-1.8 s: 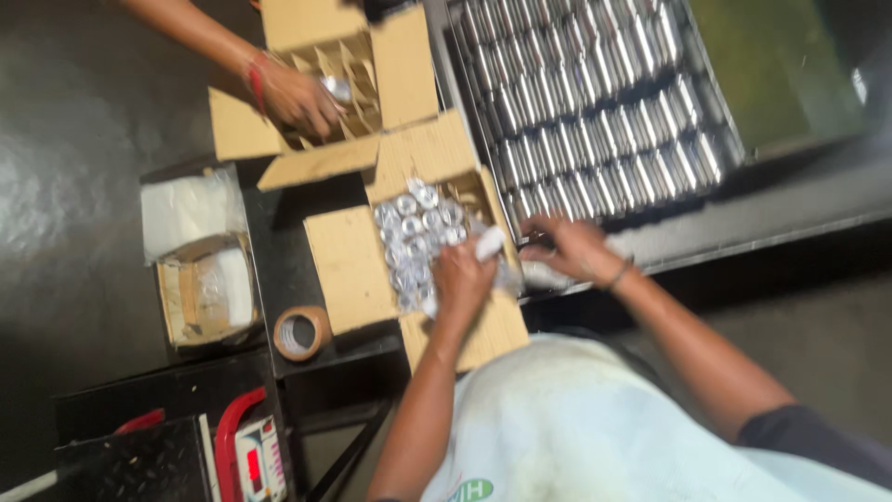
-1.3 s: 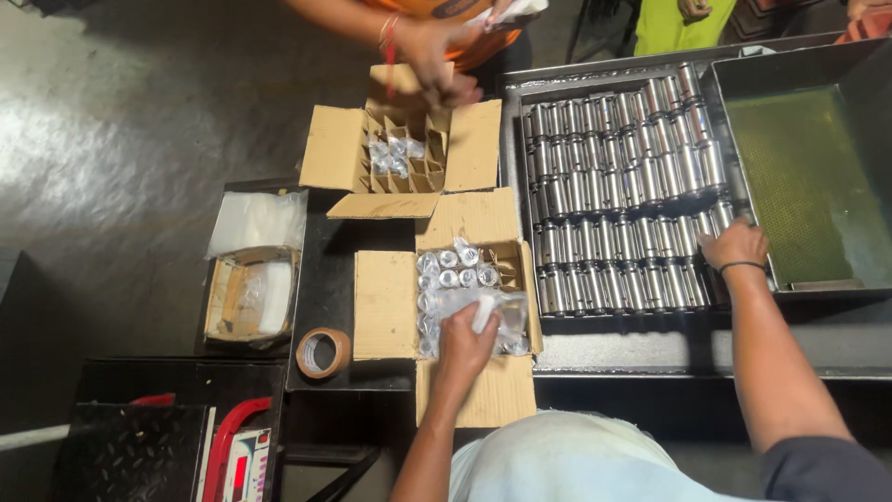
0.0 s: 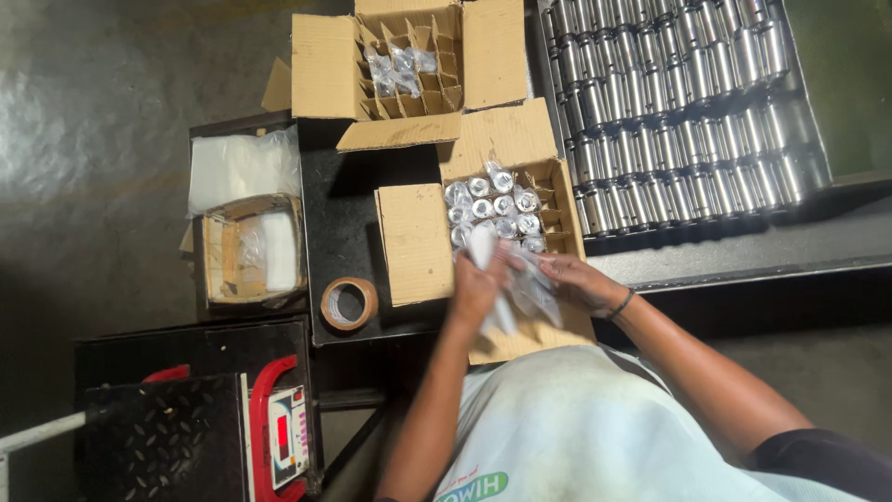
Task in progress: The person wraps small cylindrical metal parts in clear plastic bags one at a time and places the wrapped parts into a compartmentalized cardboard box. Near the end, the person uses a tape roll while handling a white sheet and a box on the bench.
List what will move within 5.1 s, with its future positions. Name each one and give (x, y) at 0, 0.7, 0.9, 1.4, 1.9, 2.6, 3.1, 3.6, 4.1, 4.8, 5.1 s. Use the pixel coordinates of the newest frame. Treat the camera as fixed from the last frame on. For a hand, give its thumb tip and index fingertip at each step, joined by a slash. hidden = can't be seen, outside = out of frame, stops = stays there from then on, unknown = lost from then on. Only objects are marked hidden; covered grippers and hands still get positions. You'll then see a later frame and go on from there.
bundle of plastic bags: (491, 276) (461, 315) (463, 319) (453, 321) (468, 316) (507, 262) (473, 283) (516, 274) (514, 264) (503, 288) (441, 331)
shiny metal cylinder: (532, 271) (517, 170) (519, 173) (514, 181) stops
shiny metal cylinder: hidden hidden hidden hidden hidden (786, 180) (786, 180) (775, 184) (594, 258) (538, 273) (565, 280)
clear plastic bag: (532, 284) (509, 172) (511, 171) (503, 179) (510, 181) hidden hidden hidden hidden hidden hidden
clear plastic bag: hidden hidden hidden hidden hidden (543, 272) (510, 262) (550, 253) (537, 232) (542, 289) (559, 283)
left hand: (507, 260)/(508, 252) (459, 272)/(460, 281) (461, 272)/(460, 281) (449, 278)/(448, 285) (466, 287)/(471, 281) (522, 259)/(516, 265) (500, 271)/(489, 286) (541, 263)/(530, 281) (535, 256)/(536, 262) (526, 268)/(528, 262) (442, 286)/(446, 295)
right hand: (544, 271)/(520, 271) (499, 174)/(506, 167) (525, 149)/(539, 150) (497, 188)/(504, 172) (508, 172)/(518, 156) (550, 274)/(551, 247) (707, 214)/(742, 215) (717, 204)/(751, 207) (610, 260)/(602, 268) (543, 276)/(526, 277) (565, 287)/(562, 260)

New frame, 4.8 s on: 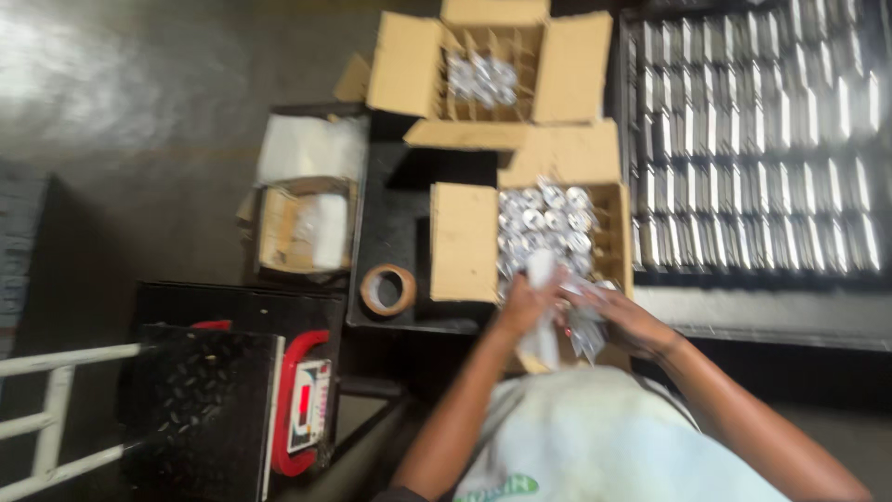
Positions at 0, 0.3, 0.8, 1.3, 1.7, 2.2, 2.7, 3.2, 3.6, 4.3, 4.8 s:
bundle of plastic bags: (544, 304) (473, 334) (520, 325) (546, 289) (557, 292) (551, 271) (607, 291) (528, 323) (533, 321) (608, 280) (584, 272)
shiny metal cylinder: (583, 294) (610, 306) (597, 273) (603, 269) stops
shiny metal cylinder: hidden hidden hidden hidden (834, 248) (833, 249) (644, 270) (609, 245) (597, 245) stops
clear plastic bag: (583, 312) (601, 309) (594, 274) hidden hidden hidden hidden hidden hidden hidden hidden
clear plastic bag: hidden hidden hidden hidden (622, 292) (587, 259) (589, 257) (598, 247) hidden hidden hidden
clear plastic bag: hidden hidden hidden hidden hidden hidden hidden hidden hidden (628, 304) (601, 253)
left hand: (570, 288)/(573, 283) (482, 291)/(484, 301) (528, 300)/(532, 297) (568, 259)/(575, 256) (592, 265)/(584, 265) (582, 272)/(566, 281) (618, 290)/(620, 281) (536, 280)/(538, 287) (543, 304)/(548, 296) (645, 280)/(636, 277) (605, 271)/(594, 275)
right hand: (586, 299)/(567, 297) (607, 314)/(608, 286) (601, 274)/(601, 254) (609, 272)/(614, 276) (631, 280)/(636, 276) (749, 254)/(799, 250) (642, 295)/(639, 276) (603, 263)/(599, 225) (587, 258)/(587, 238) (632, 286)/(621, 258) (743, 238)/(792, 238)

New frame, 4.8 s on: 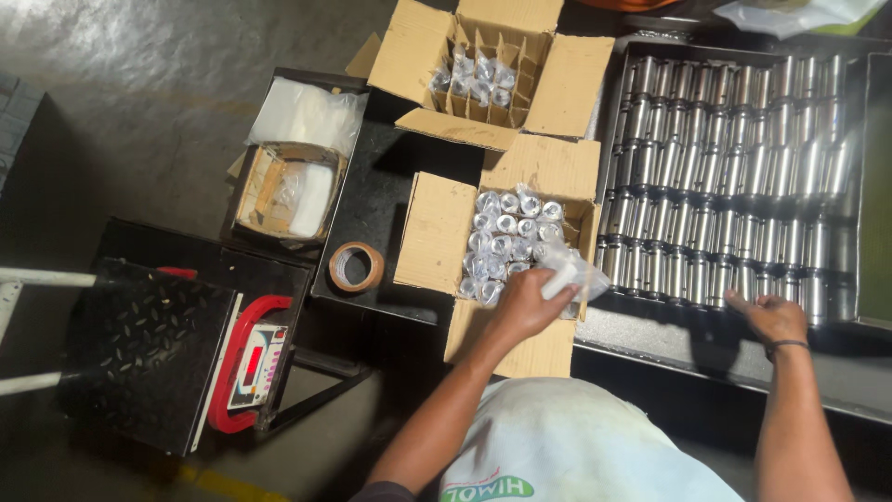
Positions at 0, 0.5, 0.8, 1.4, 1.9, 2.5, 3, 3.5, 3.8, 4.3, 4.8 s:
bundle of plastic bags: (555, 286) (577, 286) (515, 297) (496, 323) (514, 303) (561, 286) (562, 281) (558, 272) (532, 295) (482, 320) (453, 326)
shiny metal cylinder: (765, 290) (605, 295) (563, 296) (574, 231) (573, 239) stops
shiny metal cylinder: hidden hidden hidden hidden hidden (740, 286) (739, 282) (633, 299) (574, 302) (589, 220) (590, 221)
clear plastic bag: (574, 271) (577, 255) (568, 284) (589, 231) hidden hidden hidden hidden hidden hidden hidden
clear plastic bag: hidden hidden hidden hidden hidden (602, 295) (598, 289) (599, 269) (569, 298) (588, 219) (591, 222)
left hand: (575, 288)/(565, 291) (590, 296)/(590, 280) (531, 254)/(539, 266) (511, 280)/(512, 293) (516, 278)/(526, 269) (584, 293)/(576, 288) (583, 282)/(564, 284) (576, 271)/(568, 276) (549, 272)/(557, 266) (505, 290)/(508, 293) (466, 327)/(457, 327)
right hand: (713, 281)/(760, 290) (610, 318)/(621, 291) (579, 288)/(563, 284) (584, 248)/(577, 230) (539, 290)/(546, 274) (601, 298)/(622, 267) (678, 285)/(711, 301) (667, 305)/(651, 308) (579, 288)/(562, 289) (587, 243)/(595, 195) (596, 259)/(579, 216)

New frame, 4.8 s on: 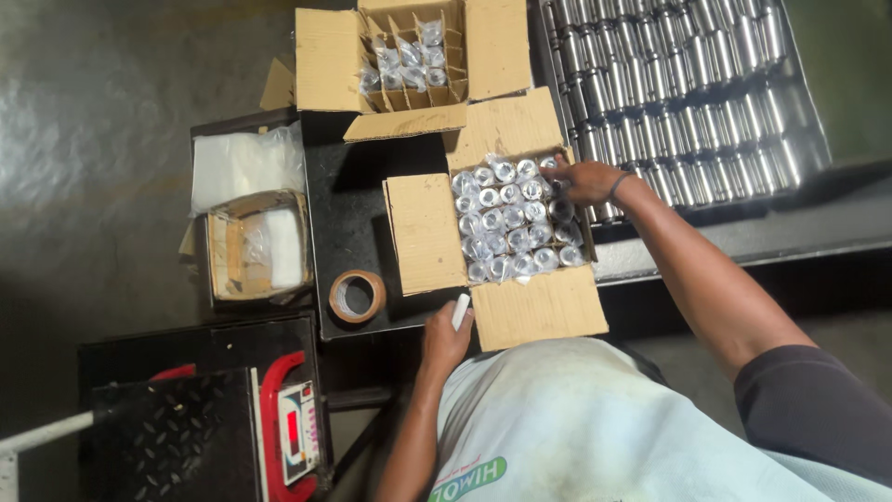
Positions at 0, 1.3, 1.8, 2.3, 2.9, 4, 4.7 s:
bundle of plastic bags: (459, 314) (370, 312) (447, 301) (498, 317) (500, 316) (480, 328) hidden
cardboard box with dividers: (519, 219) (486, 288) (484, 291) (494, 288) stops
brown tape roll: (357, 297) (357, 297) (357, 297) (357, 297) (480, 237) (504, 212) hidden
left hand: (472, 310)/(463, 314) (422, 298)/(348, 266) (475, 289)/(467, 249) (510, 313)/(513, 282) (527, 309)/(509, 277) (525, 303)/(484, 296) (509, 335)/(491, 319)
right hand: (566, 200)/(536, 165) (492, 325)/(500, 266) (565, 284)/(591, 252) (507, 270)/(517, 248) (503, 256)/(494, 247) (493, 208)/(497, 203) (433, 252)/(445, 230)

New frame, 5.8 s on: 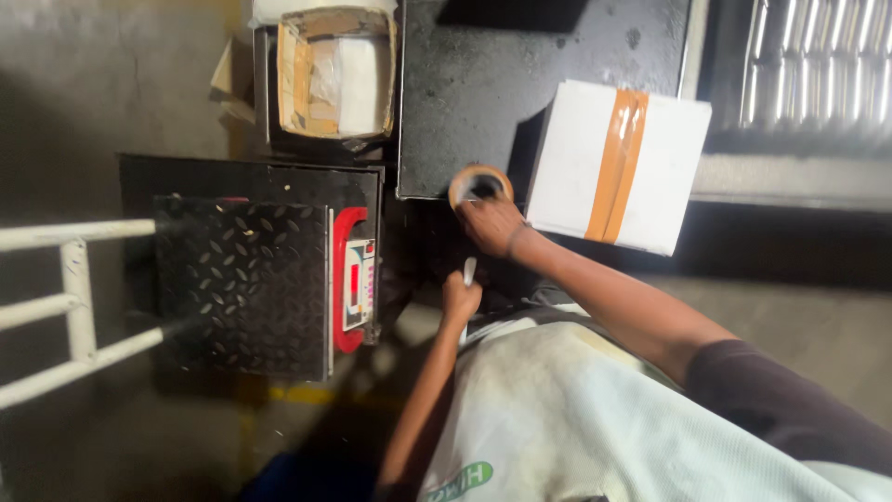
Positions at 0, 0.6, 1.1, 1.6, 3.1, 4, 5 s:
bundle of plastic bags: (468, 276) (553, 258) (364, 353) (360, 378) (797, 438) outside outside
cardboard box with dividers: (617, 167) (643, 193) (369, 242) (316, 246) (697, 461) outside outside
brown tape roll: (481, 191) (425, 174) stops
left hand: (480, 269)/(472, 272) (578, 280)/(555, 277) (376, 336)/(351, 342) (349, 365)/(339, 361) (774, 450)/(752, 437) outside outside
right hand: (461, 232)/(464, 219) (665, 111)/(660, 125) (327, 132)/(329, 145) (333, 160)/(335, 149) outside outside outside

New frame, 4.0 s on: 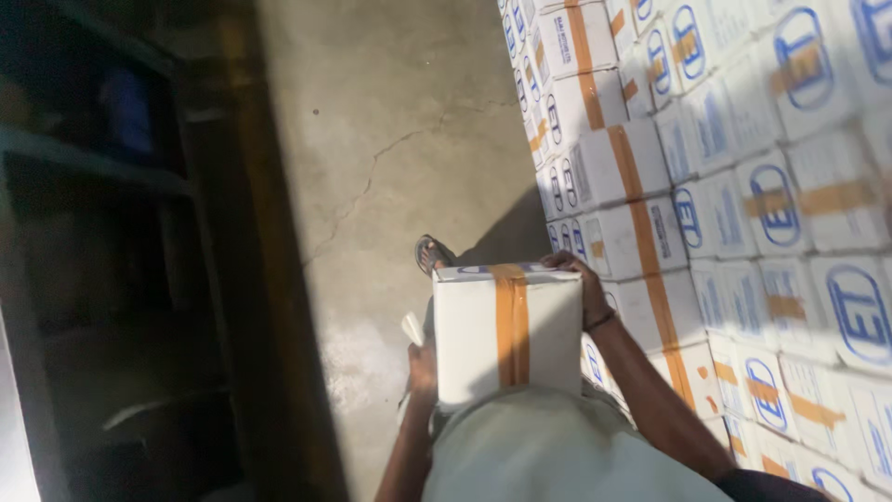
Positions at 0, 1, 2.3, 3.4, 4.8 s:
bundle of plastic bags: (414, 335) (573, 147) hidden outside outside
cardboard box with dividers: (507, 335) (602, 120) hidden hidden hidden
left hand: (433, 327)/(448, 322) (582, 139)/(578, 142) outside outside outside
right hand: (562, 253)/(544, 255) (610, 115)/(619, 107) outside outside outside

